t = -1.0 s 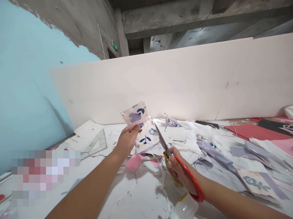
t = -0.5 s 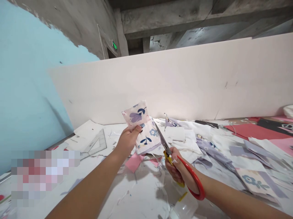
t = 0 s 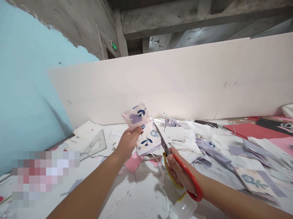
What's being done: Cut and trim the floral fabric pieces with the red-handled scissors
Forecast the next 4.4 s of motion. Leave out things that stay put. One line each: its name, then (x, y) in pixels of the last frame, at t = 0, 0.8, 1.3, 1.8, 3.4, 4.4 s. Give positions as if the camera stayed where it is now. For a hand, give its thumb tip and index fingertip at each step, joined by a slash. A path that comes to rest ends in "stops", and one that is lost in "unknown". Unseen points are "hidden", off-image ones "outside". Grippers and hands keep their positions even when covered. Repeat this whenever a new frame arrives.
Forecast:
floral fabric piece: (143, 128) (144, 129) (147, 131) (149, 133) (161, 164) (160, 166)
red-handled scissors: (172, 160) (171, 158) (173, 157) hidden (180, 153) (179, 153)
left hand: (142, 126)/(144, 128) (144, 128)/(147, 132) (146, 129)/(149, 133) (147, 131)/(152, 133) (163, 157)/(165, 159) (160, 148)/(161, 153)

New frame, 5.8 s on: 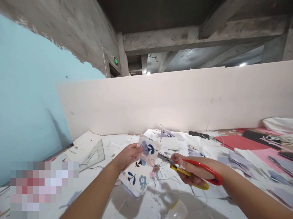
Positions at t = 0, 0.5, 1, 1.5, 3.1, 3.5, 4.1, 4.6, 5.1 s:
floral fabric piece: (141, 163) (139, 162) (138, 159) (137, 153) (138, 152) (152, 155) (155, 159) stops
red-handled scissors: (183, 167) (187, 160) (188, 162) (189, 159) (176, 154) (172, 158) stops
left hand: (143, 147)/(148, 148) (142, 147)/(145, 148) (140, 143)/(142, 145) (137, 139)/(137, 141) (137, 137)/(138, 140) (145, 141)/(146, 140) (149, 144)/(149, 142) (149, 146)/(149, 143) (149, 146)/(149, 144)
right hand: (176, 158)/(178, 171) (180, 153)/(188, 169) (182, 155)/(185, 166) (182, 150)/(186, 161) (171, 154)/(175, 151) (169, 153)/(170, 155) (169, 151)/(169, 157) (166, 153)/(169, 157) (165, 155)/(169, 158)

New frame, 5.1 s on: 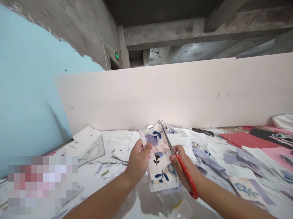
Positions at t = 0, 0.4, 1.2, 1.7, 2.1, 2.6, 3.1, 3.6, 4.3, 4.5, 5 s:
floral fabric piece: (159, 158) (158, 157) (148, 150) (145, 154) (144, 154) (142, 153) (140, 152) (139, 154) (139, 155) (139, 156) (137, 157)
red-handled scissors: (176, 156) (175, 157) (180, 146) (175, 146) (178, 145) (182, 145) (182, 153) (182, 155) (181, 156) (181, 155) (179, 155)
left hand: (151, 141)/(152, 140) (150, 142)/(152, 141) (146, 136)/(146, 135) (144, 138)/(144, 140) (144, 138)/(143, 140) (143, 137)/(143, 139) (141, 138)/(141, 140) (143, 140)/(142, 141) (142, 141)/(143, 141) stops
right hand: (169, 152)/(174, 155) (168, 152)/(172, 157) (175, 145)/(179, 147) (171, 150)/(180, 146) unknown

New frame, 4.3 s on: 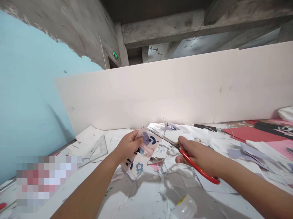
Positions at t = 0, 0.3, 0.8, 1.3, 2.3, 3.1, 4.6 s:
floral fabric piece: (141, 153) (140, 153) (139, 154) (138, 154) (146, 182) (138, 204) (145, 191)
red-handled scissors: (183, 152) (183, 151) (181, 151) (182, 148) (193, 177) (195, 209) (184, 203)
left hand: (143, 138)/(144, 139) (142, 137)/(143, 139) (142, 140)/(142, 140) (143, 141)/(140, 143) (144, 166)/(144, 166) (132, 192)/(134, 173) (127, 182)/(126, 175)
right hand: (175, 156)/(184, 152) (176, 154)/(184, 153) (174, 154)/(183, 154) (177, 150)/(184, 151) (185, 177)/(194, 177) (187, 207)/(200, 209) outside/(177, 192)

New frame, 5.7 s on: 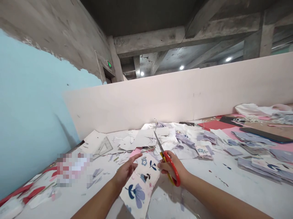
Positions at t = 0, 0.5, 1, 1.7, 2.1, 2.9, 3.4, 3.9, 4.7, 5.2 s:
floral fabric piece: (143, 181) (144, 156) (137, 161) (137, 148) (138, 155) (130, 137) (130, 138) (136, 141) (134, 137) (136, 136)
red-handled scissors: (166, 159) (171, 156) (162, 162) (170, 154) (174, 151) (170, 152) (167, 153) (177, 158) (168, 151) (183, 148)
left hand: (139, 160)/(143, 154) (144, 179)/(146, 171) (148, 169)/(153, 179) (146, 150)/(149, 158) (146, 155)/(150, 167) (138, 136)/(144, 140) (138, 137)/(145, 142) (144, 140)/(148, 152) (145, 137)/(146, 141) (145, 138)/(142, 143)
right hand: (158, 164)/(163, 156) (161, 154)/(169, 153) (152, 170)/(158, 159) (165, 152)/(168, 154) (168, 149)/(172, 149) unknown

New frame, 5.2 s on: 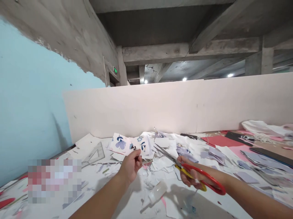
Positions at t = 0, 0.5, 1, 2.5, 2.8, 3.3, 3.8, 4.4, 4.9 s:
floral fabric piece: (131, 146) (147, 147) (145, 149) (146, 151) (146, 151) (137, 151) (138, 152) stops
red-handled scissors: (186, 168) (188, 171) (184, 172) (186, 174) (186, 173) (191, 181) (180, 175) (188, 170) (188, 170)
translucent glue bottle: (157, 192) (157, 192) (157, 192) (157, 192) (157, 192) (157, 192) (157, 192) (163, 170) (151, 155)
left hand: (141, 150)/(138, 155) (150, 153)/(145, 159) (151, 156)/(145, 161) (149, 156)/(144, 163) (150, 156)/(144, 162) (145, 154)/(142, 164) (140, 152)/(145, 160) (139, 153)/(143, 161) (142, 156)/(142, 168)
right hand: (181, 170)/(183, 168) (186, 175)/(181, 169) (185, 173)/(180, 173) (191, 185)/(182, 172) (187, 181)/(182, 173) (197, 193)/(192, 178) (187, 180)/(179, 176) (168, 174)/(160, 166) (153, 163)/(151, 158)

